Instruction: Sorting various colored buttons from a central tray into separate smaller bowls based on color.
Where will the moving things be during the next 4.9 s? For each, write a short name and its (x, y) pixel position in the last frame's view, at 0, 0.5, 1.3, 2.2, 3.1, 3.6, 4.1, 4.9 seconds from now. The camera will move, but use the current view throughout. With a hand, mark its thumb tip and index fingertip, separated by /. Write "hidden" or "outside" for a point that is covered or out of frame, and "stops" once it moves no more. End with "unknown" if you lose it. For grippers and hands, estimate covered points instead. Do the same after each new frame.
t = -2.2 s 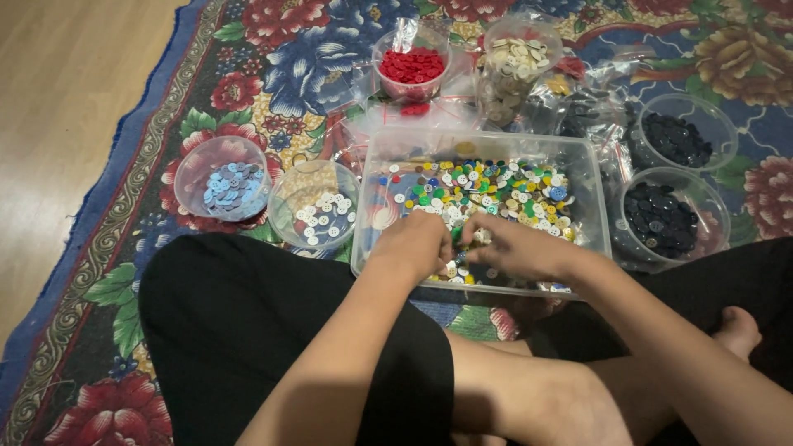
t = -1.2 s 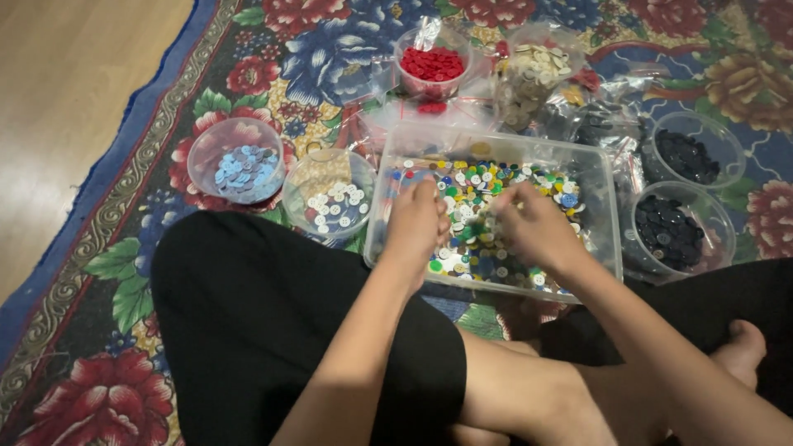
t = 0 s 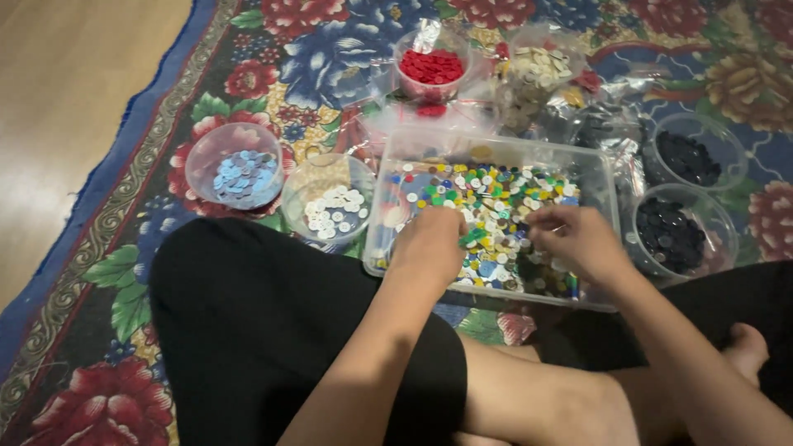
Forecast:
left hand: (452, 251)/(462, 235) (458, 259)/(464, 261) (452, 209)/(459, 213) (411, 242)/(418, 228) (432, 183)/(434, 208) (407, 221)/(413, 214) (401, 227)/(401, 222) (433, 215)/(421, 213)
right hand: (533, 241)/(530, 225) (503, 284)/(492, 275) (530, 215)/(513, 213) (514, 197)/(514, 213) (444, 219)/(432, 213) (500, 156)/(495, 187) (446, 220)/(433, 217) (499, 152)/(491, 173)

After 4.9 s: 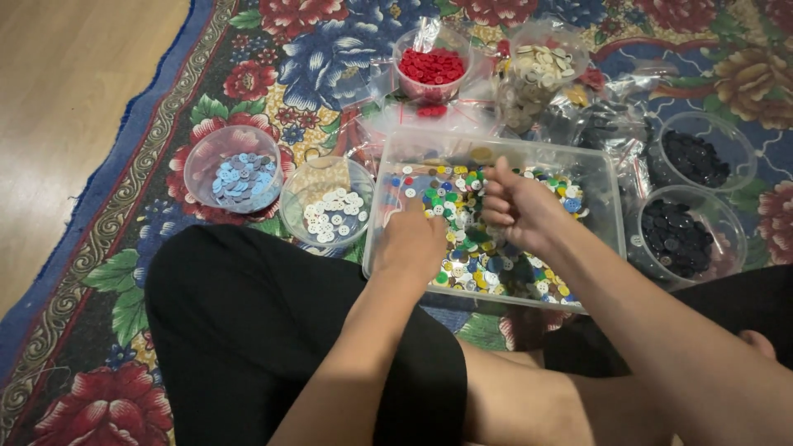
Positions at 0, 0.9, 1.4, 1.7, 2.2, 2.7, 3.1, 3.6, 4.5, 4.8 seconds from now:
small bunch of white buttons: hidden hidden hidden hidden hidden hidden hidden hidden (420, 205) (432, 217)
small bunch of white buttons: hidden (478, 174) hidden hidden hidden hidden (480, 201) hidden hidden hidden
left hand: (433, 218)/(422, 215) (419, 235)/(420, 225) (424, 241)/(417, 232) (419, 233)/(415, 227) (418, 198)/(425, 210) (436, 213)/(443, 229) (425, 222)/(430, 227) (419, 224)/(418, 225) (427, 193)/(431, 198) (418, 187)/(443, 186)
right hand: (500, 154)/(492, 175) (477, 172)/(473, 178) (522, 161)/(537, 190) (502, 166)/(480, 180) (458, 221)/(453, 210) (516, 165)/(519, 198) (494, 192)/(475, 202) (455, 242)/(452, 242) (508, 175)/(483, 191) (469, 146)/(456, 164)

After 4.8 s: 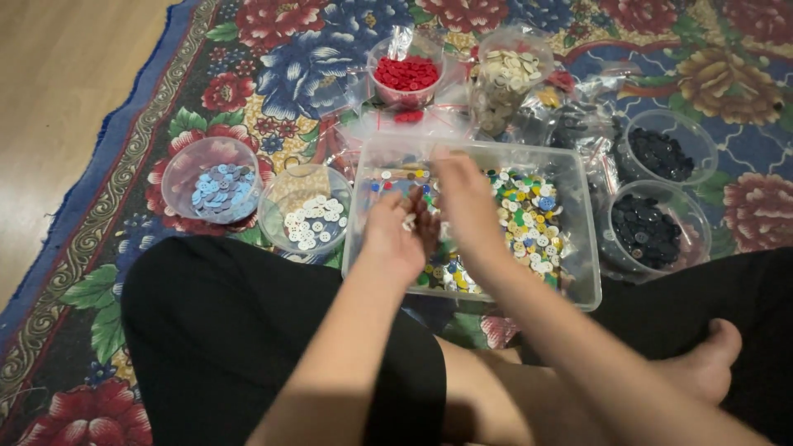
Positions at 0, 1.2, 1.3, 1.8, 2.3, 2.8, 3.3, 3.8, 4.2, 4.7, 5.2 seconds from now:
small bunch of white buttons: hidden hidden hidden hidden hidden hidden hidden (510, 215) (520, 221) (534, 228) (548, 236)
left hand: (394, 193)/(418, 191) (444, 217)/(454, 202) (438, 224)/(444, 216) (470, 214)/(468, 198) (467, 237)/(472, 223) (496, 224)/(501, 216) (436, 226)/(439, 216) (443, 213)/(447, 210) (454, 206)/(456, 184) (431, 217)/(433, 214) (447, 213)/(454, 207)
right hand: (437, 152)/(427, 170) (519, 234)/(515, 208) (520, 234)/(514, 211) (499, 228)/(499, 202) (557, 217)/(546, 204) (508, 222)/(508, 220) (572, 200)/(574, 216) (532, 207)/(508, 219) (537, 197)/(532, 200) (550, 206)/(524, 211) (537, 204)/(518, 214)

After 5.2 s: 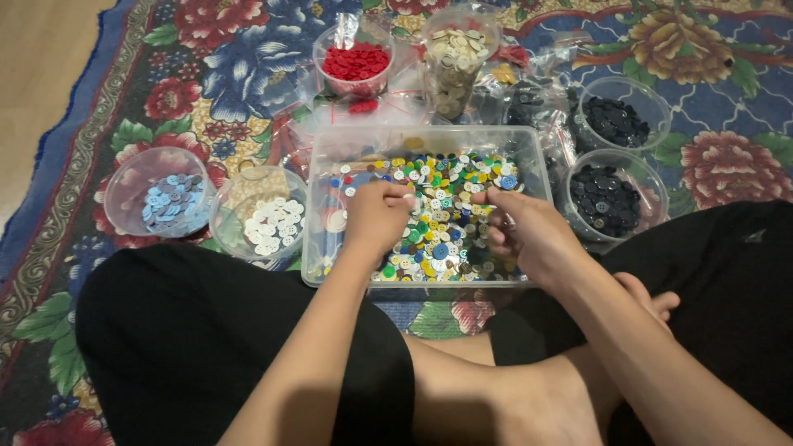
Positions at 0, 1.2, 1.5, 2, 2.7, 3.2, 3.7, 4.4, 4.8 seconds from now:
small bunch of white buttons: (508, 219) hidden hidden hidden hidden hidden hidden (273, 203) hidden
left hand: (409, 204)/(417, 196) (443, 213)/(448, 207) (415, 191)/(424, 178) (418, 178)/(422, 183) (426, 185)/(427, 181) (429, 182)/(428, 181) (424, 179)/(424, 177) (231, 219)/(236, 213) (202, 189)/(211, 171)
right hand: (494, 188)/(477, 200) (502, 185)/(489, 204) (470, 184)/(473, 202) (484, 174)/(473, 199) (451, 203)/(446, 196) (516, 149)/(513, 178) (447, 169)/(442, 177) (275, 156)/(277, 176) (287, 143)/(272, 164)

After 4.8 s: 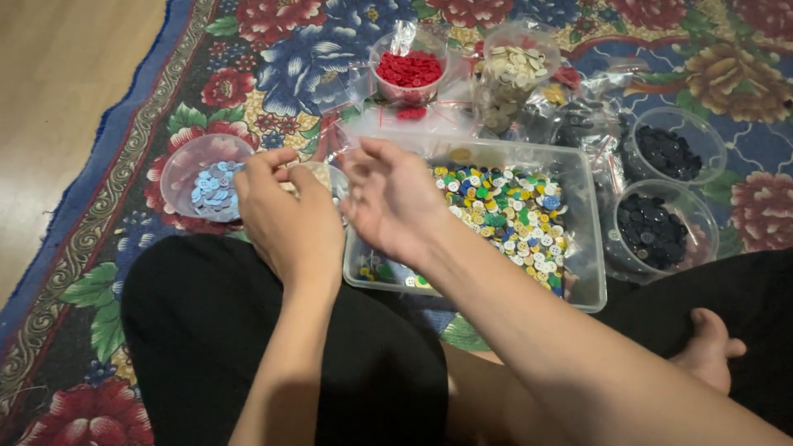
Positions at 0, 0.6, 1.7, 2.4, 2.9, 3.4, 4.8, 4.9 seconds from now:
small bunch of white buttons: hidden hidden (535, 177) (516, 180) (502, 193) (513, 199) (512, 164) (512, 161)
left hand: (290, 171)/(297, 156) (476, 192)/(489, 178) (498, 172)/(495, 175) (492, 179)/(485, 183) (489, 192)/(491, 195) (501, 191)/(503, 191) (393, 206)/(402, 176) (393, 202)/(404, 183)
right hand: (368, 136)/(353, 154) (503, 197)/(513, 178) (544, 167)/(534, 167) (530, 179)/(525, 169) (515, 192)/(524, 179) (533, 176)/(509, 177) (508, 173)/(512, 171) (513, 163)/(518, 164)

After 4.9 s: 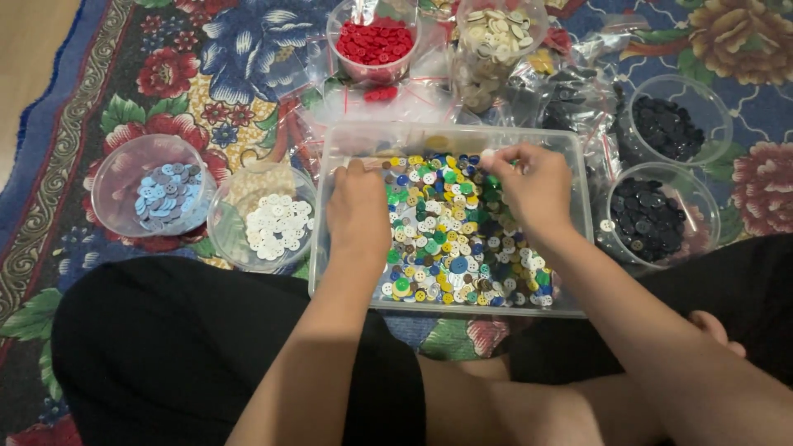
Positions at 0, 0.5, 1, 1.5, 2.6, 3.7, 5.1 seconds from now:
small bunch of white buttons: (487, 156) (498, 177) (511, 201) (525, 228) hidden (555, 195) hidden
left hand: (359, 206)/(370, 183) (373, 199)/(382, 199) (361, 212)/(373, 202) (361, 212)/(373, 200) (365, 221)/(366, 203) (385, 183)/(384, 170) (389, 196)/(383, 186)
right hand: (488, 158)/(494, 159) (509, 180)/(495, 186) (512, 184)/(506, 198) (514, 201)/(534, 221) (510, 234)/(510, 232) (558, 178)/(551, 203) (478, 253)/(471, 247)

